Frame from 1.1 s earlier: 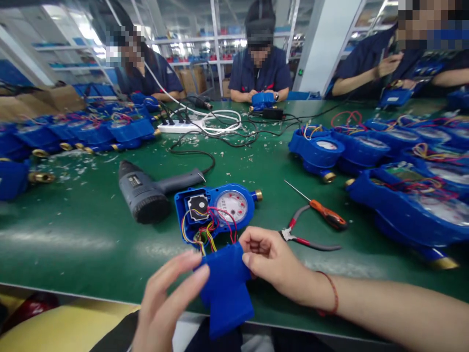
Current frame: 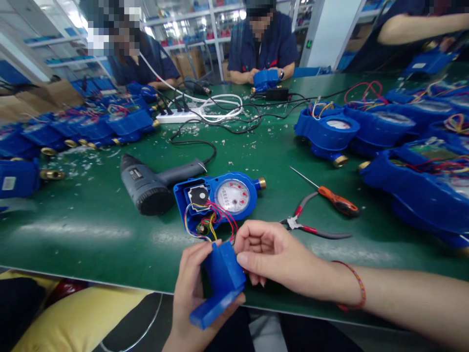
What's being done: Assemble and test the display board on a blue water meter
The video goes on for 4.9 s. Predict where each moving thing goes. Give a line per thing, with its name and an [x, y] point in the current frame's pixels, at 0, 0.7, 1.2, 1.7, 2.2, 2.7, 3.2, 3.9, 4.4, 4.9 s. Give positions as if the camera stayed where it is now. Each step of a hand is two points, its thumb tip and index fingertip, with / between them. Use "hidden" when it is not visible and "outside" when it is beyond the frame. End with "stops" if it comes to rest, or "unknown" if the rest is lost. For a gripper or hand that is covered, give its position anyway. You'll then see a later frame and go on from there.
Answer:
display board in blue holder: [221, 282] [235, 278] [238, 267] [240, 243] [234, 245] [235, 246] [239, 248] [240, 247] [242, 246] [241, 251]
red-handled cutting pliers: [300, 225] [300, 223] [314, 213] [276, 262] [265, 267] [266, 269] [273, 268] [268, 268] [267, 264] [305, 230]
left hand: [240, 287]/[215, 247] outside/[226, 243] [234, 261]/[232, 256] [240, 242]/[222, 250] [231, 247]/[228, 229] [234, 246]/[230, 231] [236, 248]/[235, 233] [236, 247]/[239, 232] [238, 247]/[241, 231] [238, 253]/[235, 235]
right hand: [232, 262]/[241, 254] [304, 234]/[299, 203] [317, 225]/[310, 218] [297, 279]/[273, 248] [288, 280]/[262, 249] [284, 283]/[262, 254] [294, 277]/[270, 251] [296, 285]/[265, 250] [295, 278]/[267, 252] [316, 262]/[280, 239]

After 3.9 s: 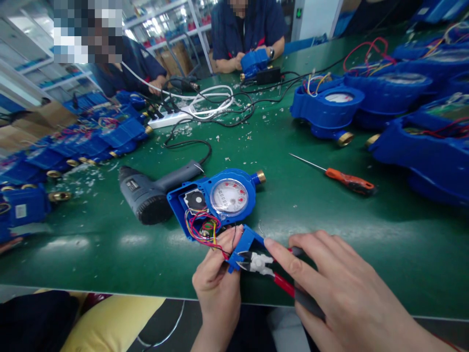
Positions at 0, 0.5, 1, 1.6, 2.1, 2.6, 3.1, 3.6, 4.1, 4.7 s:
red-handled cutting pliers: [272, 270] [271, 266] [309, 224] [273, 269] [263, 276] [263, 274] [272, 256] [266, 272] stops
right hand: [306, 282]/[269, 248] [304, 275]/[271, 250] [325, 256]/[283, 236] [297, 280]/[267, 249] [290, 288]/[261, 252] [289, 286]/[261, 253] [295, 264]/[269, 240] [296, 283]/[262, 250] stops

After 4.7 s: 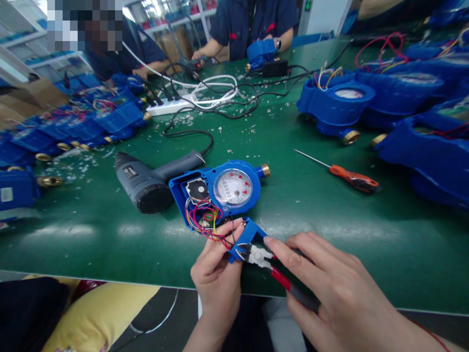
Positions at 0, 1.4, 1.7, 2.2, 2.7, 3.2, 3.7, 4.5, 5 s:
display board in blue holder: [246, 239] [246, 239] [245, 239] [243, 245] [248, 240] [248, 240] [250, 253] [249, 256] [253, 254]
red-handled cutting pliers: [270, 264] [268, 267] [269, 266] [282, 245] [270, 268] [270, 266] [294, 223] [268, 251] [286, 234]
left hand: [244, 241]/[242, 227] [245, 241]/[241, 227] [244, 240]/[241, 226] [247, 244]/[241, 231] [245, 242]/[242, 228] [246, 243]/[245, 230] [242, 263]/[244, 242] [241, 250]/[247, 235] [253, 262]/[251, 245]
right hand: [297, 277]/[265, 244] [292, 282]/[266, 248] [293, 276]/[264, 247] [303, 257]/[276, 228] [297, 280]/[267, 245] [296, 272]/[267, 248] [289, 244]/[281, 222] [269, 262]/[256, 245] [282, 251]/[276, 221]

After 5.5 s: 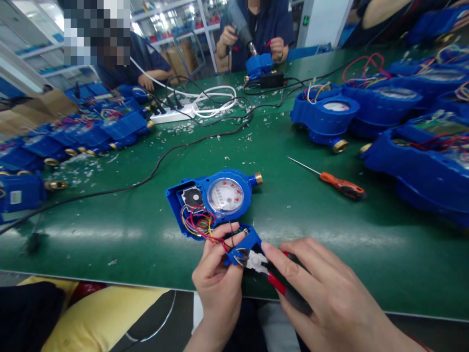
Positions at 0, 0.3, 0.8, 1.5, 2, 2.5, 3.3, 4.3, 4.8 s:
display board in blue holder: [245, 244] [244, 243] [243, 244] [242, 245] [242, 244] [242, 246] [241, 246] [239, 259] [223, 268]
red-handled cutting pliers: [267, 269] [263, 269] [262, 273] [262, 269] [260, 272] [258, 275] [260, 272] [298, 216] [296, 216]
left hand: [243, 245]/[243, 235] [242, 243]/[241, 235] [241, 244]/[244, 239] [242, 242]/[241, 234] [241, 243]/[242, 234] [239, 243]/[241, 236] [240, 244]/[239, 235] [237, 266]/[233, 245] [240, 269]/[221, 264]
right hand: [285, 278]/[263, 248] [279, 280]/[260, 250] [278, 282]/[258, 257] [286, 288]/[258, 249] [284, 293]/[257, 252] [283, 290]/[256, 256] [284, 285]/[255, 251] [301, 225]/[297, 207] [226, 265]/[228, 268]

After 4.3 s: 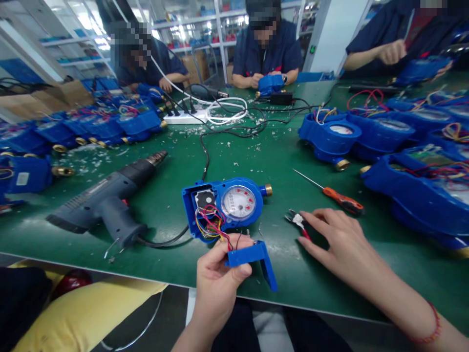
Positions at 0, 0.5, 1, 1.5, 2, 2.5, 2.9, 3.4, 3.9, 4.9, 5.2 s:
display board in blue holder: [251, 257] [237, 264] [236, 262] [241, 262] [250, 267] [255, 256] [257, 255] [257, 250] [260, 250] [261, 243] [263, 247]
left hand: [249, 263]/[245, 244] [252, 267]/[234, 260] [251, 264]/[238, 262] [256, 267]/[237, 261] [253, 275]/[238, 262] [244, 265]/[236, 248] [236, 265]/[226, 239] [235, 258]/[235, 250] [226, 260]/[230, 264] [228, 256]/[237, 259] [234, 259]/[242, 250]
right hand: [305, 233]/[302, 216] [241, 260]/[243, 263] [243, 252]/[248, 263] [245, 239]/[250, 253] [250, 280]/[234, 233] [256, 264]/[244, 246] [257, 257]/[245, 251] [255, 276]/[252, 237] [259, 275]/[259, 241] [261, 277]/[256, 235] [266, 279]/[257, 235]

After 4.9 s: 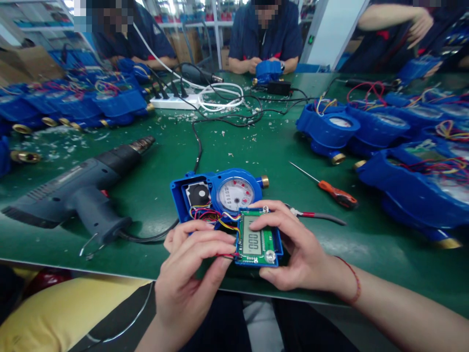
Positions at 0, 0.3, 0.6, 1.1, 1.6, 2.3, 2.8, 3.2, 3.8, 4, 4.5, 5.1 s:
display board in blue holder: [259, 239] [261, 243] [264, 241] [265, 241] [266, 244] [267, 242] [267, 243] [261, 245] [253, 248] [252, 249] [261, 230] [255, 222]
blue water meter body: [218, 198] [218, 198] [218, 198] [218, 198] [218, 198] [218, 198] [218, 198] [218, 198] [218, 198] [221, 202] [211, 215] [203, 216]
left hand: [223, 253]/[232, 256] [229, 256]/[239, 247] [231, 237]/[243, 241] [231, 231]/[245, 242] [236, 240]/[246, 251] [235, 236]/[243, 250] [221, 262]/[233, 280] unknown
right hand: [258, 274]/[253, 230] [264, 278]/[254, 230] [271, 258]/[258, 227] [275, 230]/[254, 232] [273, 237]/[256, 231] [273, 235]/[258, 231] [262, 284]/[277, 219] [262, 277]/[270, 220] [270, 276]/[254, 219] [271, 273]/[251, 225] [282, 246]/[245, 212] [258, 265]/[245, 199]

